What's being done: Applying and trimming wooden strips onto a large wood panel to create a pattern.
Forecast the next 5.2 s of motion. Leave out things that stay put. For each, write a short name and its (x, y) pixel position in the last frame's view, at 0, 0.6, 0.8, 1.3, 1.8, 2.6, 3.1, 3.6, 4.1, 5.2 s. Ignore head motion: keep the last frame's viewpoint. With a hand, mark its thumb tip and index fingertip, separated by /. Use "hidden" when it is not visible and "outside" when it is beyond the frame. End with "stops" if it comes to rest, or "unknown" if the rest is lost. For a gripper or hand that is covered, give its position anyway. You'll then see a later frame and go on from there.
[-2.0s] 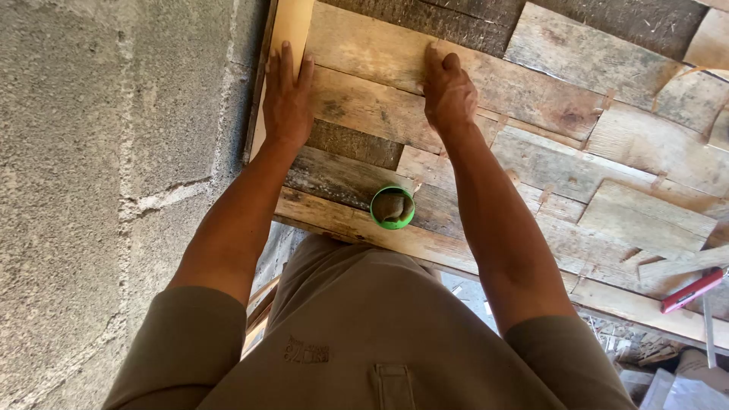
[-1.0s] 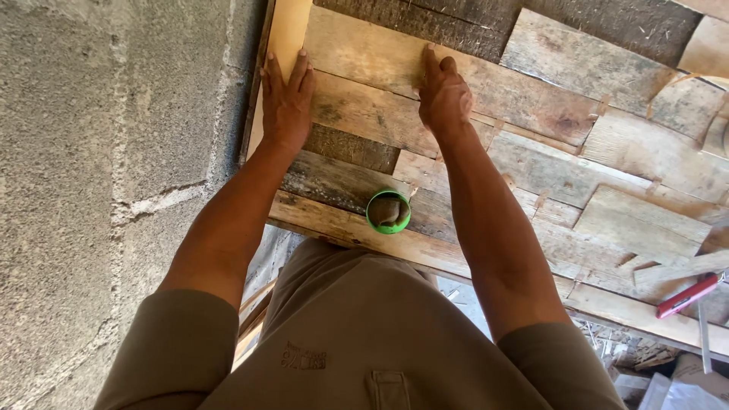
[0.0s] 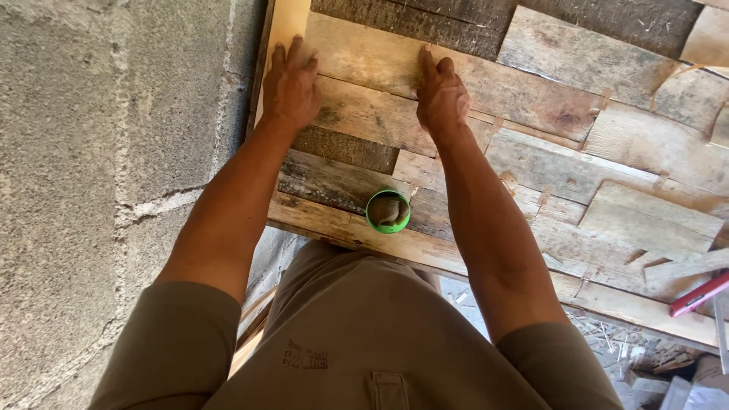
small piece of brown paper tape: (508, 178) (508, 178) (508, 178) (508, 178) (508, 178) (522, 172) (532, 169) (435, 201) (421, 201) (417, 186)
left hand: (312, 83)/(315, 54) (315, 82)/(312, 50) (330, 78)/(321, 43) (330, 75)/(320, 42) (330, 74)/(300, 37) (386, 219)/(350, 198) (395, 227)/(367, 212) (430, 214)/(428, 208) (414, 207)/(412, 202) (407, 181)/(373, 182)
right hand: (434, 93)/(427, 47) (436, 97)/(429, 52) (429, 87)/(427, 52) (446, 92)/(449, 64) (505, 209)/(506, 206) (517, 176)/(523, 173) (529, 168)/(527, 166) (443, 210)/(443, 201) (431, 202)/(432, 193) (429, 190)/(438, 183)

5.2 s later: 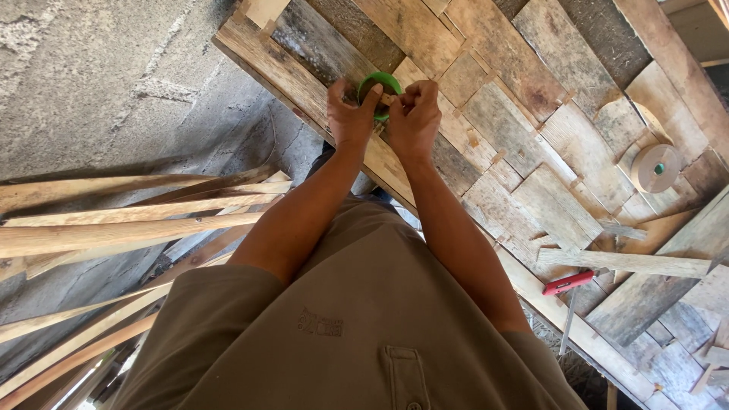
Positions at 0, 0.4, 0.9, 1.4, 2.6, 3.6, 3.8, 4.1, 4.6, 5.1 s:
small piece of brown paper tape: (386, 100) (383, 96) (381, 96) (377, 92) outside outside stops
left hand: (380, 86)/(345, 80) (376, 92)/(365, 70) (372, 93)/(362, 65) (369, 93)/(355, 69) (398, 23)/outside (405, 27)/outside (399, 23)/outside stops
right hand: (399, 98)/(412, 93) (398, 94)/(412, 86) (404, 115)/(396, 82) (401, 123)/(402, 88) outside outside outside outside outside outside

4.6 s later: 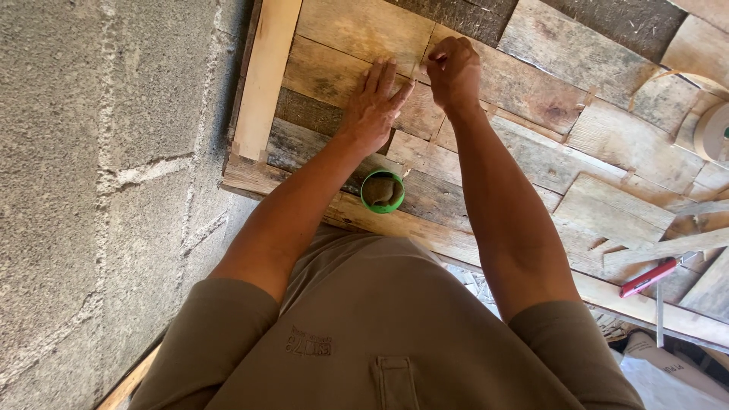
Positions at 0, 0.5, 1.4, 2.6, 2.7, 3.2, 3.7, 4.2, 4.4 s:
small piece of brown paper tape: (500, 173) (500, 173) (500, 173) (500, 173) (500, 173) (500, 173) (500, 173) (515, 170) (467, 164)
left hand: (391, 110)/(414, 76) (390, 113)/(416, 75) (400, 108)/(400, 63) (399, 107)/(398, 62) (400, 108)/(399, 62) (397, 108)/(402, 68) (365, 126)/(349, 99) (385, 210)/(363, 194) (401, 209)/(398, 201)
right hand: (432, 60)/(433, 60) (414, 63)/(433, 56) (419, 72)/(437, 50) (415, 85)/(435, 46) (422, 83)/(434, 49) (533, 160)/(532, 159) (515, 196)/(509, 181) (519, 181)/(519, 180) (480, 179)/(481, 177)

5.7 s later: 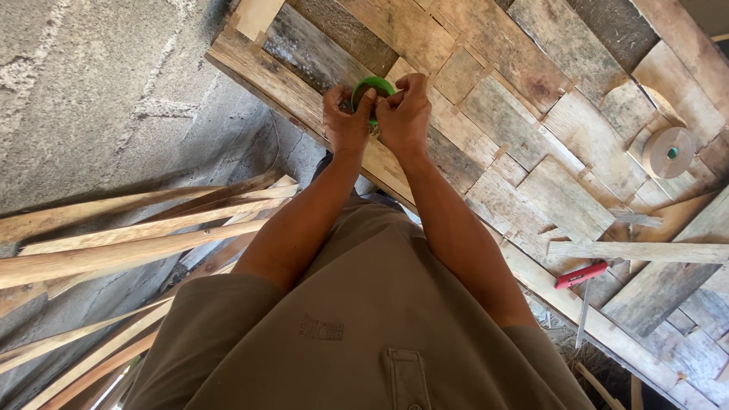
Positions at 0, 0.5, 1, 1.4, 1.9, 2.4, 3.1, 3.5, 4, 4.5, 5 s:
small piece of brown paper tape: (377, 100) (380, 99) (375, 101) (366, 96) (364, 95) (379, 74) (396, 32) (419, 46) (419, 29) outside outside
left hand: (373, 92)/(343, 85) (361, 89)/(342, 75) (366, 94)/(354, 68) (367, 90)/(353, 67) (357, 93)/(342, 72) (370, 65)/(354, 39) (373, 8)/outside outside outside outside outside
right hand: (386, 99)/(400, 87) (392, 99)/(409, 87) (391, 101)/(406, 83) (392, 128)/(376, 90) (391, 130)/(388, 90) (395, 73)/(398, 71) (410, 17)/(408, 24) (433, 29)/(432, 36) (431, 3)/(432, 11) outside outside

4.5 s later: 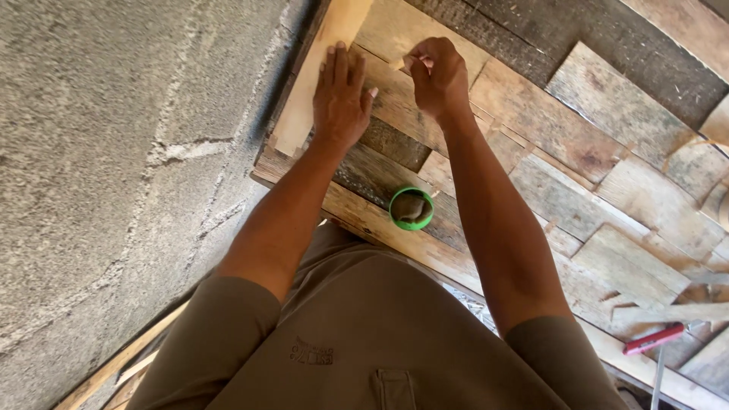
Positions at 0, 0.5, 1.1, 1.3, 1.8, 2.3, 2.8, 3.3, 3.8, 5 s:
small piece of brown paper tape: (399, 64) (360, 40) stops
right hand: (408, 56)/(414, 58) (361, 31)/(367, 29) (361, 34)/(366, 31) (358, 37)/(365, 32) (360, 36)/(365, 34) (364, 33)/(371, 28) (357, 33)/(381, 9) (353, 47)/outside (354, 37)/(378, 3) (356, 50)/outside

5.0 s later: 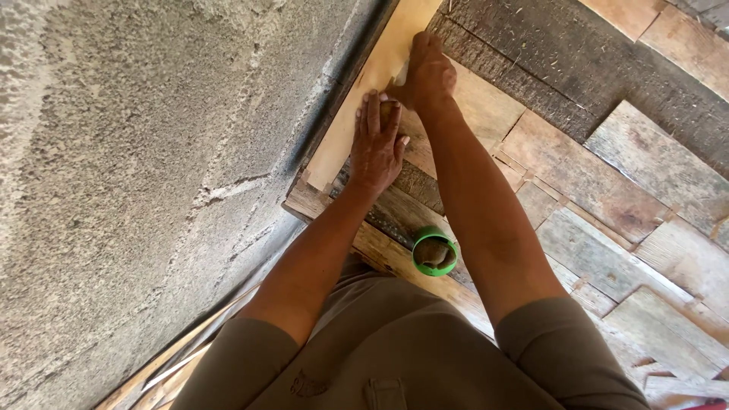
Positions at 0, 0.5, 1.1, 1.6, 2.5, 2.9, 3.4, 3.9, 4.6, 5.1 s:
left hand: (405, 137)/(393, 100) (404, 137)/(393, 99) (406, 136)/(393, 100) (406, 136)/(394, 99) (404, 136)/(393, 100) (397, 132)/(389, 100) (372, 259)/(330, 232) (359, 306)/(338, 280) (360, 315)/(352, 303) (374, 336)/(365, 325)
right hand: (387, 96)/(422, 46) (387, 85)/(418, 51) (386, 97)/(421, 44) (393, 71)/(415, 54) (459, 82)/(458, 75) (552, 268)/(555, 265) (517, 349)/(518, 346) (583, 388)/(589, 384) (636, 401)/(664, 405) (648, 378)/(666, 377)

